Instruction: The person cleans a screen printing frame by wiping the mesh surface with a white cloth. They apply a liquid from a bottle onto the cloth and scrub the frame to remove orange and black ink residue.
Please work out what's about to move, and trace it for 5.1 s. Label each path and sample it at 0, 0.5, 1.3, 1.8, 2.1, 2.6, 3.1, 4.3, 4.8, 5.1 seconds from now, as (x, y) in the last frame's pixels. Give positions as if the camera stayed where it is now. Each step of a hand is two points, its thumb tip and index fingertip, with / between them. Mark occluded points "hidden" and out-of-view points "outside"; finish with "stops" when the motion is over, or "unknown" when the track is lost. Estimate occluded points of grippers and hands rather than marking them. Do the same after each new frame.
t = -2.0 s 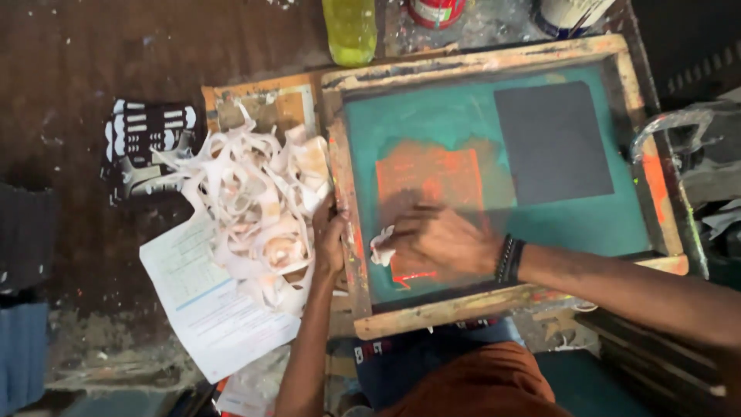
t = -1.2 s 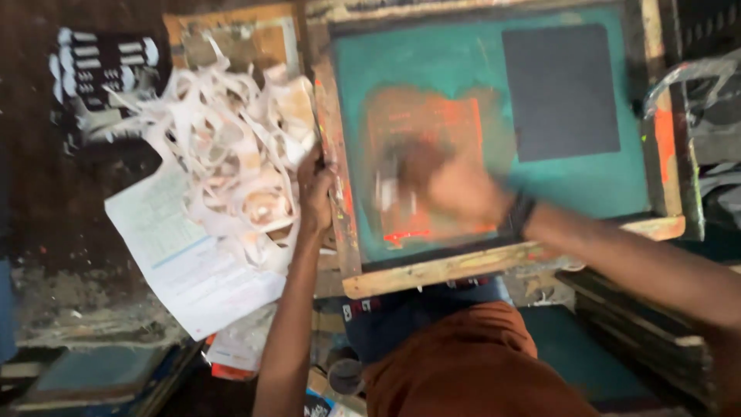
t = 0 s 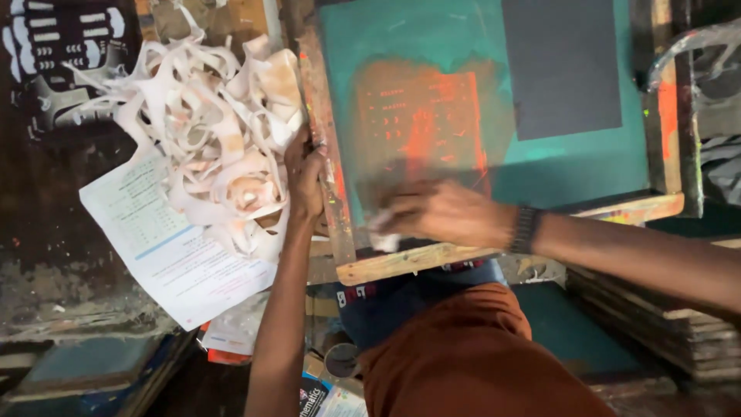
small ink-stained white cloth: (383, 232) (414, 232) (442, 106) (482, 215) (489, 222) (508, 156) (477, 206) (481, 165) (466, 83) (431, 98)
right hand: (419, 221)/(376, 231) (435, 232)/(406, 230) (483, 115)/(486, 111) (496, 221)/(476, 214) (512, 217)/(489, 221) (533, 160)/(511, 151) (496, 208)/(465, 205) (516, 166)/(489, 158) (499, 112)/(490, 107) (466, 105)/(463, 87)

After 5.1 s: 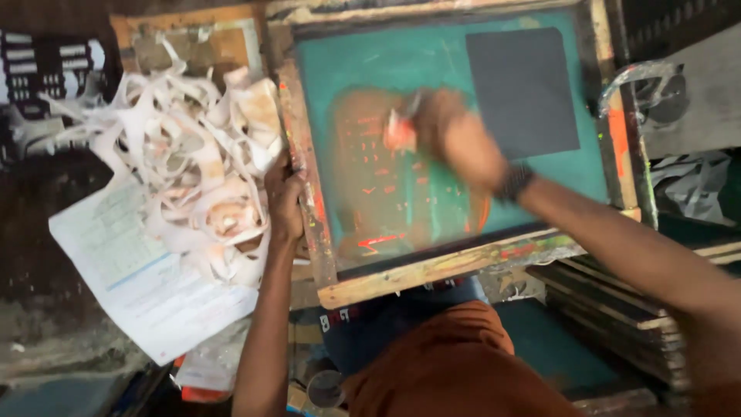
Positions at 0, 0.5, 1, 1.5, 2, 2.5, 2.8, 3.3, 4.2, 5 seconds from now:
small ink-stained white cloth: (399, 129) (344, 91) (346, 212) (382, 258) (403, 238) (435, 238) (386, 240) (454, 179) (492, 159) (478, 61)
left hand: (302, 177)/(308, 151) (302, 175)/(303, 150) (304, 178)/(304, 154) (299, 183)/(300, 158) (301, 182)/(305, 161) (297, 182)/(300, 159) (296, 178)/(300, 157) (299, 177)/(303, 160) (293, 180)/(296, 148) (283, 178)/(280, 152)
right hand: (432, 134)/(428, 118) (358, 97)/(352, 83) (376, 203)/(343, 201) (419, 240)/(383, 252) (432, 235)/(392, 243) (462, 231)/(422, 236) (416, 234)/(377, 237) (486, 191)/(462, 172) (520, 176)/(497, 157) (489, 71)/(493, 61)

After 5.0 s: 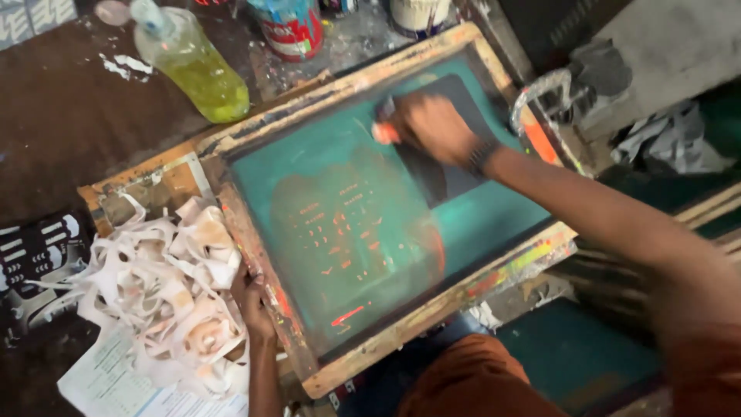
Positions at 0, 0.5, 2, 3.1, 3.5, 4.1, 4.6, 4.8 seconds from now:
small ink-stained white cloth: (386, 127) (422, 139) (500, 175) (436, 85) (461, 76) (408, 150) (401, 186) (430, 150)
left hand: (258, 281)/(250, 257) (259, 281)/(256, 256) (264, 280)/(261, 261) (262, 277)/(262, 253) stops
right hand: (398, 133)/(398, 123) (436, 134)/(423, 122) (515, 171)/(489, 157) (434, 96)/(430, 83) (466, 80)/(458, 72) (422, 158)/(407, 143) (416, 190)/(400, 177) (441, 155)/(428, 146)

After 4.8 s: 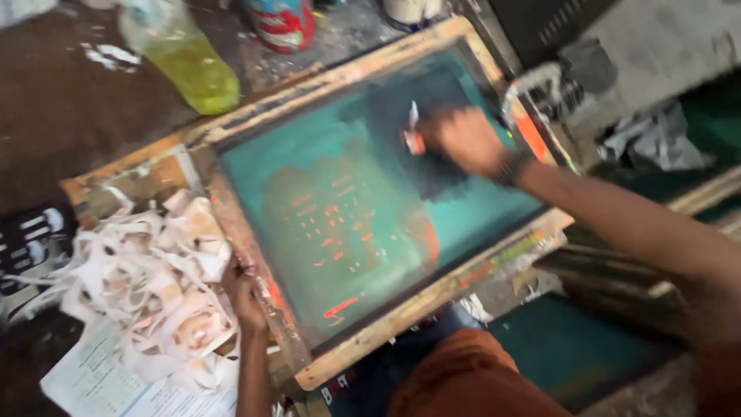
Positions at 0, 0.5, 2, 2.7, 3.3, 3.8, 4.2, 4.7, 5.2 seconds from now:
small ink-stained white cloth: (413, 136) (438, 100) (449, 110) (467, 121) (416, 206) (437, 187) (448, 155) (442, 154) (419, 111)
left hand: (253, 277)/(249, 247) (245, 266)/(247, 257) (245, 269)/(245, 250) (247, 268)/(246, 243) (244, 263)/(246, 237) (245, 261)/(244, 239) (245, 261)/(247, 245) (245, 263)/(244, 241) (244, 269)/(245, 246)
right hand: (425, 140)/(411, 132) (448, 106)/(436, 99) (464, 118)/(440, 107) (479, 141)/(464, 132) (436, 192)/(411, 186) (445, 199)/(426, 186) (479, 142)/(461, 118) (449, 170)/(438, 143) (431, 127)/(415, 120)

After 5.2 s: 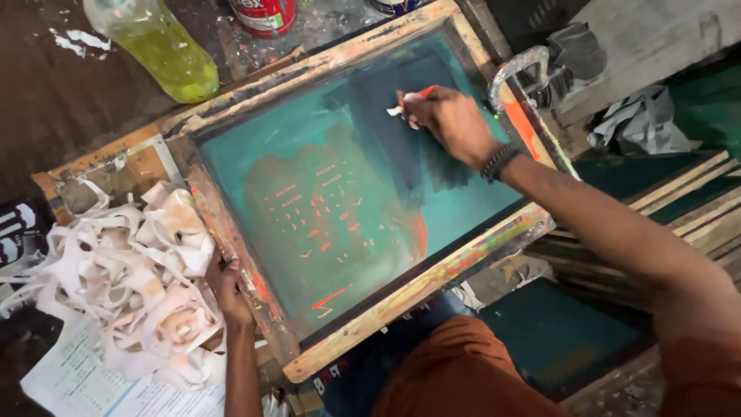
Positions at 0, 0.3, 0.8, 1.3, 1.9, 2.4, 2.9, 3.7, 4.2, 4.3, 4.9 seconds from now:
small ink-stained white cloth: (412, 105) (416, 198) (402, 182) (388, 149) (437, 105) (443, 70) (461, 82) (420, 44) (406, 60) (391, 65) (419, 46)
right hand: (424, 122)/(409, 114) (438, 210)/(413, 209) (421, 193)/(396, 190) (403, 158)/(394, 148) (450, 114)/(456, 115) (458, 65)/(466, 64) (474, 91)/(467, 73) (424, 55)/(426, 50) (411, 74)/(406, 66) (393, 78)/(391, 71) (435, 62)/(438, 63)

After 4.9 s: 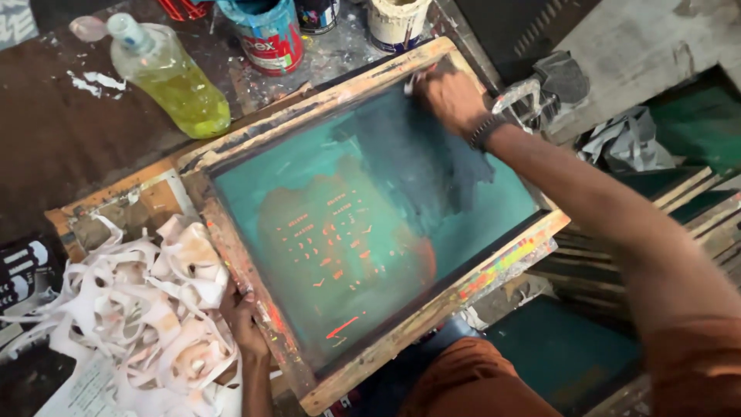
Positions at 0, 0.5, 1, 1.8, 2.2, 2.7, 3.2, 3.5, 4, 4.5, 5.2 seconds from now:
small ink-stained white cloth: (417, 83) (424, 93) (441, 101) (447, 167) (445, 183) (415, 194) (420, 188) (411, 190) (398, 240) (357, 310) (334, 316)
right hand: (434, 97)/(436, 98) (437, 101)/(427, 95) (455, 105)/(458, 103) (471, 181)/(442, 172) (460, 202)/(451, 188) (430, 194)/(412, 186) (443, 179)/(437, 158) (428, 199)/(412, 171) (421, 242)/(397, 243) (394, 303)/(366, 313) (368, 307)/(335, 317)

